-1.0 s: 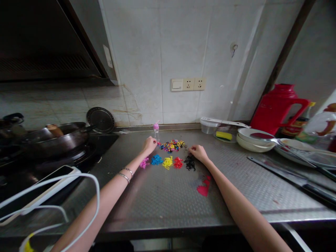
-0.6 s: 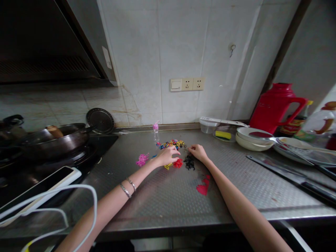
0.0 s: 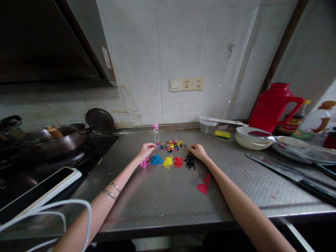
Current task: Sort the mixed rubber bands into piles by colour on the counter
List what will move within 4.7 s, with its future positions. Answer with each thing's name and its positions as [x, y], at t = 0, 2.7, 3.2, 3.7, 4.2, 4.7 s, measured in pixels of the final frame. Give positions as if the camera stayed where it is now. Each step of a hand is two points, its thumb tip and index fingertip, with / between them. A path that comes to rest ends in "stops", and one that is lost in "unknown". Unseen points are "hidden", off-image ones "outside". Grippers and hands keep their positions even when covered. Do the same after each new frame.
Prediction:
right hand: [189, 148]/[190, 152] [199, 153]/[196, 154] stops

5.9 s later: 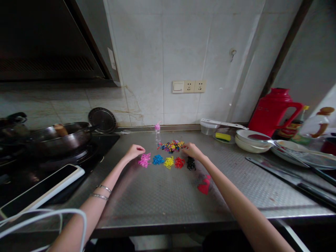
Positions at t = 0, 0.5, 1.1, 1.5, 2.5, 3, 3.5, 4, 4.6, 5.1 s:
red rubber band: hidden hidden hidden hidden hidden [159, 147] [170, 150] [177, 155] hidden hidden
left hand: [145, 152]/[146, 152] [146, 150]/[147, 149] [147, 151]/[147, 149] [146, 150]/[146, 148] [150, 149]/[150, 148] [158, 148]/[158, 149] [170, 151]/[171, 152] [177, 155]/[177, 156] [154, 147]/[154, 148] [152, 147]/[153, 148]
right hand: [184, 150]/[182, 148] [180, 149]/[179, 149] [179, 149]/[178, 150] [176, 147]/[175, 148] [177, 148]/[173, 147] [185, 146]/[182, 146] [186, 147]/[184, 146] [188, 147]/[185, 146] [179, 151]/[180, 149] [178, 151]/[179, 150]

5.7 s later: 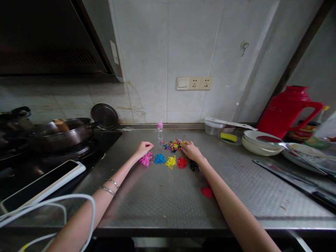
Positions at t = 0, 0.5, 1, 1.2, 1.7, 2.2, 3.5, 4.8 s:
black rubber band: hidden [181, 146] [183, 146] [182, 148] [189, 148] hidden hidden hidden
left hand: [153, 146]/[154, 147] [153, 146]/[155, 147] [153, 146]/[155, 147] [152, 146]/[154, 147] [152, 145]/[153, 147] [159, 145]/[158, 146] [160, 150]/[159, 150] [149, 147]/[150, 148]
right hand: [182, 149]/[182, 149] [181, 147]/[181, 148] [183, 147]/[182, 147] [184, 148]/[182, 149] [191, 147]/[189, 148] [197, 150]/[196, 151] [197, 150]/[196, 151] [187, 148]/[182, 145]

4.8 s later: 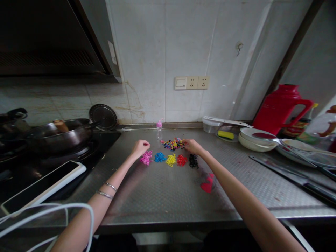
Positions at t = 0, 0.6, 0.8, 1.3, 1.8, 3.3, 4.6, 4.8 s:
black rubber band: [184, 144] [185, 145] [189, 149] hidden hidden hidden hidden hidden
blue rubber band: hidden hidden hidden hidden [164, 145] [157, 150] hidden hidden
left hand: [149, 146]/[150, 147] [149, 146]/[150, 147] [149, 146]/[150, 147] [151, 148]/[151, 149] [165, 147]/[165, 147] [156, 150]/[157, 149] [148, 149]/[149, 149] [148, 150]/[149, 150]
right hand: [187, 146]/[182, 143] [188, 145]/[183, 144] [193, 149]/[188, 147] [200, 150]/[199, 152] [200, 151]/[199, 152] [200, 152]/[199, 152] [177, 150]/[170, 148] [176, 150]/[172, 150]

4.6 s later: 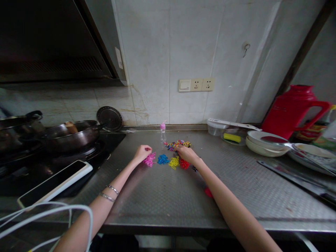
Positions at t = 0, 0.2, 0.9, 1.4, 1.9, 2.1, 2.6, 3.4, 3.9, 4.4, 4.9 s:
blue rubber band: [175, 150] [176, 150] [166, 153] hidden hidden hidden hidden hidden hidden hidden hidden
black rubber band: hidden hidden hidden [172, 145] [199, 150] [198, 152] hidden hidden hidden hidden hidden
blue rubber band: hidden hidden hidden hidden hidden hidden [167, 145] [163, 151] hidden hidden hidden
left hand: [151, 151]/[153, 151] [151, 151]/[153, 151] [152, 151]/[153, 151] [153, 151]/[154, 151] [153, 151]/[155, 150] [157, 148]/[159, 148] [165, 146]/[166, 147] [162, 151]/[163, 152] [160, 152]/[160, 152] [157, 149]/[158, 149] [156, 149]/[157, 150]
right hand: [180, 153]/[174, 150] [180, 152]/[175, 152] [169, 153]/[166, 153] [176, 146]/[171, 146] [203, 150]/[199, 150] [203, 151]/[198, 151] [203, 150]/[199, 151] [202, 151]/[199, 151] [202, 151]/[199, 152] [186, 147]/[182, 144] [178, 146]/[177, 146]

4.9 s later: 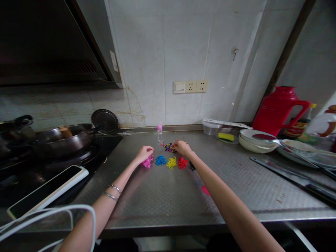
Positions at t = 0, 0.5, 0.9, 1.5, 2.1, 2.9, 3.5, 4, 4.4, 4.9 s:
blue rubber band: [174, 147] [173, 145] [163, 150] [162, 151] hidden hidden hidden hidden hidden hidden
left hand: [153, 151]/[155, 151] [154, 151]/[155, 152] [159, 152]/[159, 151] [160, 152]/[160, 153] [158, 149]/[158, 151] [176, 152]/[178, 151] [146, 148]/[147, 147] [144, 149]/[145, 149] stops
right hand: [175, 147]/[174, 147] [174, 145]/[174, 145] [167, 150]/[166, 150] [167, 152]/[165, 152] [171, 149]/[169, 149] [185, 143]/[185, 143] [188, 147]/[186, 147] [186, 150]/[184, 148] [182, 149]/[184, 149] [186, 146]/[186, 146]

